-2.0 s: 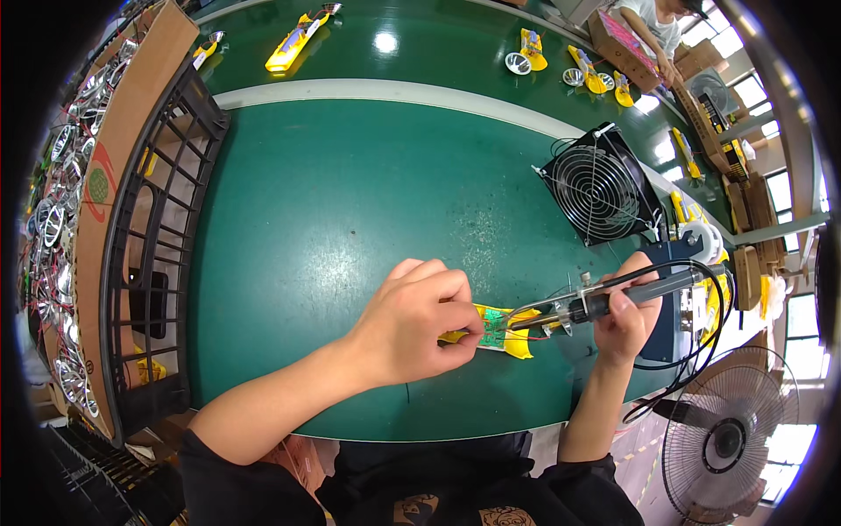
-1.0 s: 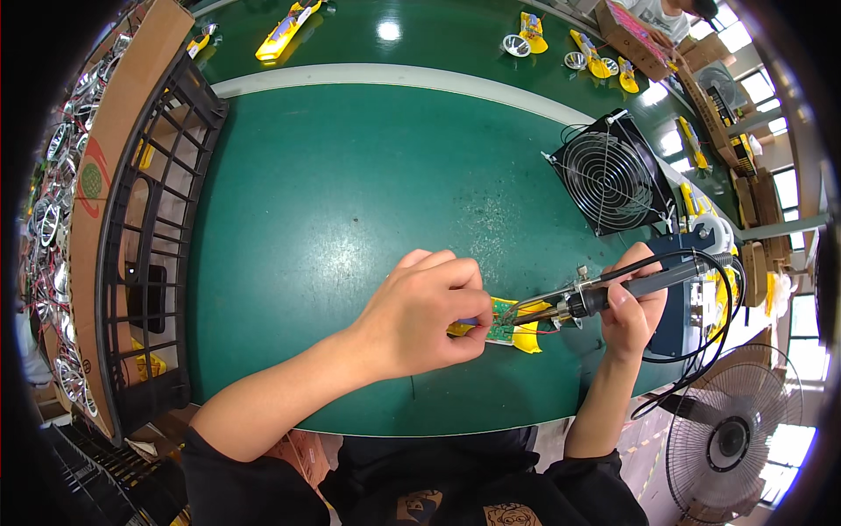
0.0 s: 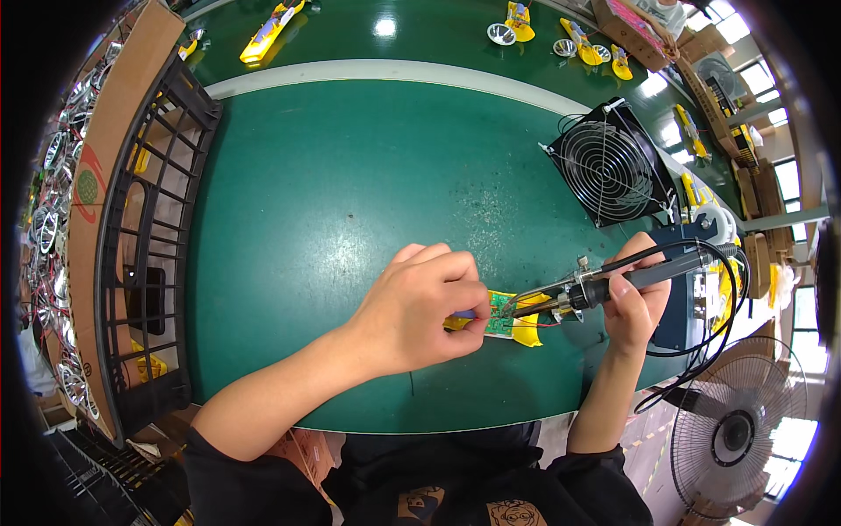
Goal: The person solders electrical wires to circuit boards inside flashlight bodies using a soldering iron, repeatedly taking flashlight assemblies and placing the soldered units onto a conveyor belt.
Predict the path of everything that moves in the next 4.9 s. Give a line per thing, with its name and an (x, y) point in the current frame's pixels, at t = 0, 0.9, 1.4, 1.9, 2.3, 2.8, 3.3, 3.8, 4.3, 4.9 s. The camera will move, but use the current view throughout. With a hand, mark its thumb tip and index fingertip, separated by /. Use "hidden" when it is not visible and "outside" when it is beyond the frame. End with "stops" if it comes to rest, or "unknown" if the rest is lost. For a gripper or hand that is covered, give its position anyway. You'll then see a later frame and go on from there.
gray soldering iron with solder feed tube: (602, 289) (637, 255) (631, 250) (630, 248) (631, 266) (601, 284) (596, 286) (597, 287) (634, 267) (628, 260)
left hand: (470, 323)/(471, 321) (365, 322)/(379, 310) (404, 312)/(419, 311) (464, 273)/(464, 265) (472, 319)/(462, 315) (464, 323)/(459, 319) stops
right hand: (617, 280)/(627, 265) (663, 245)/(659, 243) (658, 243)/(652, 236) (652, 240)/(653, 236) (661, 248)/(656, 253) (618, 271)/(615, 264) (610, 274)/(608, 268) (612, 276)/(610, 266) (660, 253)/(656, 251) (654, 246)/(649, 247)

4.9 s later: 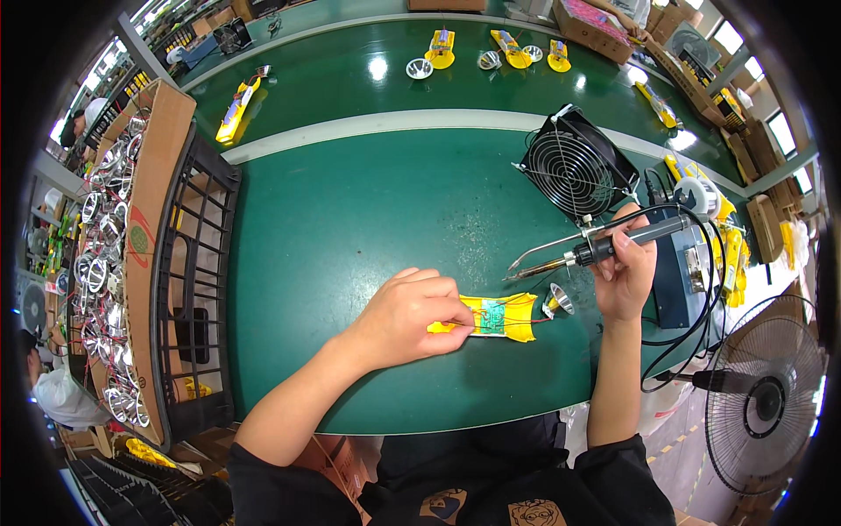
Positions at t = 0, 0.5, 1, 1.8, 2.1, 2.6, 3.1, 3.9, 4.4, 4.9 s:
gray soldering iron with solder feed tube: (601, 249) (614, 243) (611, 237) (582, 266) (583, 235) (604, 222) (593, 223) (619, 232) (626, 232) (585, 278)
yellow flashlight body with battery, board and reflector: (472, 316) (455, 294) (329, 73) (297, 86) stops
yellow flashlight body with battery, board and reflector: (442, 47) (442, 47) (442, 47) (430, 38) (432, 59) (475, 329) (484, 312) (467, 324) stops
left hand: (459, 327)/(459, 324) (417, 304)/(426, 271) (332, 102)/(311, 99) (415, 64)/(400, 52) (393, 89)/(403, 65) (449, 296)/(486, 282) (448, 327)/(466, 264) (471, 335)/(484, 307) (486, 327)/(486, 319) (475, 337)/(475, 332)
right hand: (620, 229)/(620, 232) (637, 228)/(635, 229) (623, 228)/(623, 229) (560, 253)/(571, 252) (575, 223)/(578, 227) (605, 213)/(606, 215) (596, 217)/(599, 220) (637, 219)/(635, 223) (652, 222)/(646, 224) (607, 257)/(607, 253)

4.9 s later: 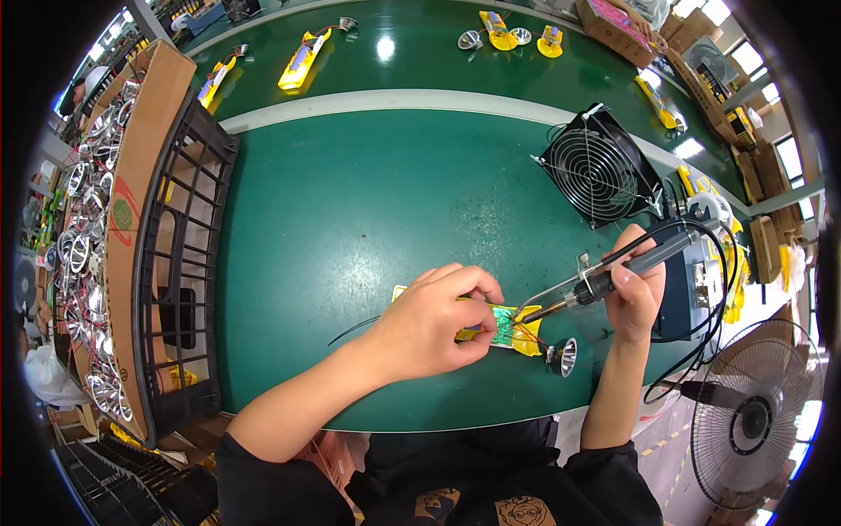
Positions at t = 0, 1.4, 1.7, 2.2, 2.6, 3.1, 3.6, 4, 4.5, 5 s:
gray soldering iron with solder feed tube: (601, 284) (580, 286) (604, 276) (620, 251) (618, 245) (619, 243) (612, 267) (588, 282) (580, 287) (578, 290)
left hand: (481, 334)/(483, 330) (478, 334)/(482, 328) (479, 332)/(480, 327) (461, 292)/(454, 280) (370, 302)/(404, 292) (455, 296)/(462, 294) (473, 332)/(470, 329) (467, 333)/(464, 330) stops
right hand: (626, 266)/(624, 260) (593, 275)/(596, 270) (630, 257)/(622, 255) (646, 236)/(639, 236) (645, 230)/(637, 228) (640, 228)/(637, 228) (634, 250)/(626, 247) (602, 267)/(601, 259) (587, 278)/(588, 267) (585, 278)/(590, 268)

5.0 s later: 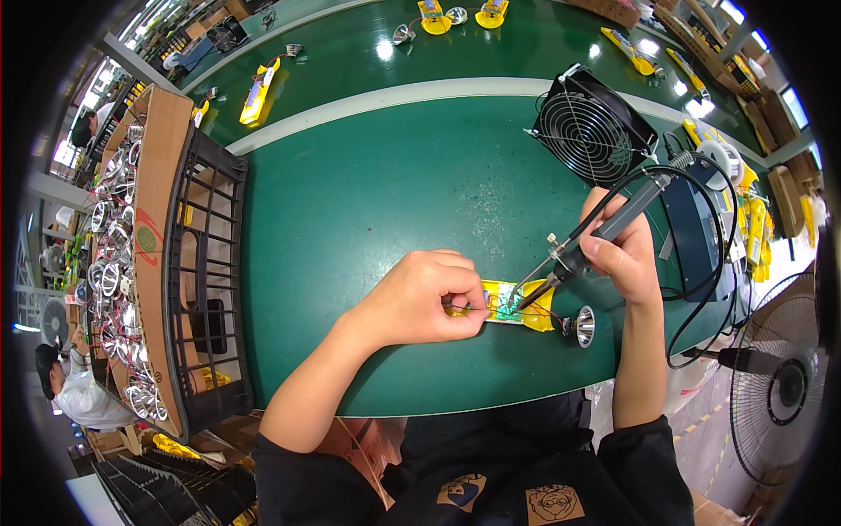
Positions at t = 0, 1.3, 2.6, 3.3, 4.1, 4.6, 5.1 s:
gray soldering iron with solder feed tube: (583, 256) (612, 228) (628, 212) (608, 234) (619, 190) (614, 192) (635, 197)
yellow flashlight body with battery, board and reflector: (485, 301) (485, 300) (300, 78) stops
yellow flashlight body with battery, board and reflector: (432, 16) (432, 16) (432, 16) (403, 31) (469, 268) (471, 250) (487, 275)
left hand: (477, 311)/(471, 310) (476, 316)/(475, 310) (344, 63)/(312, 59) (411, 42)/(386, 38) (438, 254)/(474, 250) (474, 282)/(433, 212) (479, 281)/(490, 240)
right hand: (588, 243)/(594, 232) (641, 209)/(629, 208) (639, 206)/(644, 209) (609, 231)/(613, 232) (621, 183)/(621, 187) (621, 185)/(621, 188) (648, 185)/(652, 191)

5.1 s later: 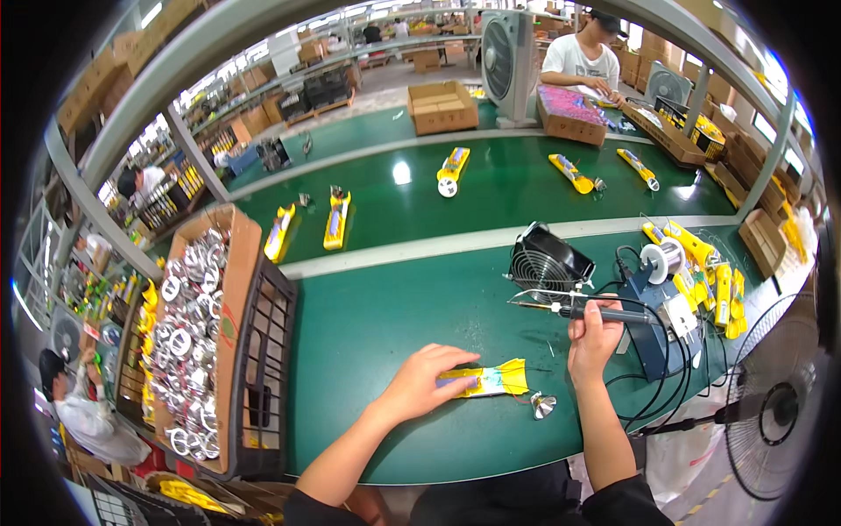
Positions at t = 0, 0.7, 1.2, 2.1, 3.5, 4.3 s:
gray soldering iron with solder feed tube: (582, 312) (593, 320) (556, 347) (552, 349) (556, 354) (563, 349)
left hand: (468, 386)/(476, 358) (486, 383)/(486, 379) (483, 393)/(480, 386) stops
right hand: (591, 300)/(596, 303) (607, 303)/(606, 306) (565, 332)/(572, 329) (559, 333)/(566, 331) (564, 345)/(573, 336) (571, 335)/(581, 330)

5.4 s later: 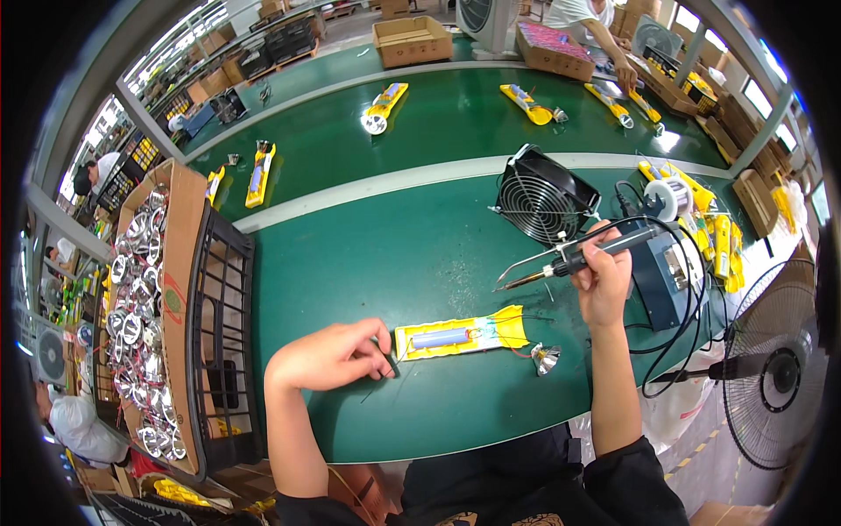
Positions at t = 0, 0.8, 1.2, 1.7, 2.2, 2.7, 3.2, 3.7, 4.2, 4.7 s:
gray soldering iron with solder feed tube: (576, 262) (580, 257) (579, 260) (558, 289) (549, 295) (547, 297) (545, 297) (549, 294) (554, 283) (574, 260)
left hand: (380, 359)/(388, 350) (420, 310)/(419, 298) (452, 336)/(451, 331) (464, 352)/(464, 345) (465, 354)/(464, 346) (465, 353)/(464, 345) (464, 353)/(463, 345) (462, 353)/(461, 345) (462, 353)/(462, 345) (445, 350)/(446, 321)
right hand: (589, 243)/(591, 241) (594, 242)/(596, 240) (597, 244)/(597, 242) (570, 275)/(571, 272) (560, 282)/(562, 277) (559, 284)/(561, 278) (558, 285)/(559, 279) (561, 282)/(562, 276) (570, 267)/(570, 261) (589, 249)/(591, 247)

